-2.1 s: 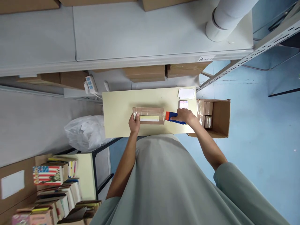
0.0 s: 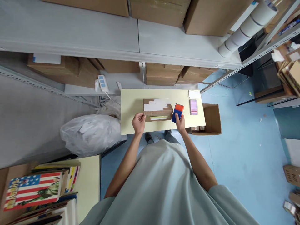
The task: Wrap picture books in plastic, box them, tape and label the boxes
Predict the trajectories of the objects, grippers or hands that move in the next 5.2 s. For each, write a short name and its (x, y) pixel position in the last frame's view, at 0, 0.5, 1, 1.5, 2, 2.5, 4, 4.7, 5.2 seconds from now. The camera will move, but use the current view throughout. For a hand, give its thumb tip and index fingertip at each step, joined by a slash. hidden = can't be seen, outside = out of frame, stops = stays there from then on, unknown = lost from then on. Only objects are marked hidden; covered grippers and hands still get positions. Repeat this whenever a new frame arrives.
small cardboard box with white labels: (157, 109) (156, 110) (158, 109) (155, 109) (156, 110) (155, 116) stops
orange and blue tape dispenser: (178, 113) (176, 112) (182, 114) (177, 117) (177, 115) (173, 123) (172, 107) (165, 126) (171, 109)
left hand: (144, 116)/(143, 114) (145, 121)/(144, 116) (168, 107)/(163, 101) (167, 106)/(163, 98) (168, 106)/(165, 99) (166, 112)/(164, 107) (165, 113)/(162, 109) (164, 109)/(161, 106) (164, 112)/(163, 109)

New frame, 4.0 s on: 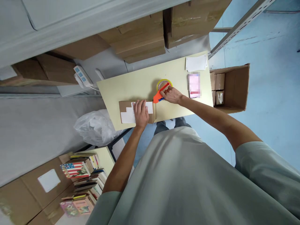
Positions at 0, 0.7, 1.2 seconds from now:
orange and blue tape dispenser: (162, 92) (156, 118) (161, 96)
right hand: (163, 97)/(161, 91) (159, 120)/(156, 120) (164, 100)/(161, 98)

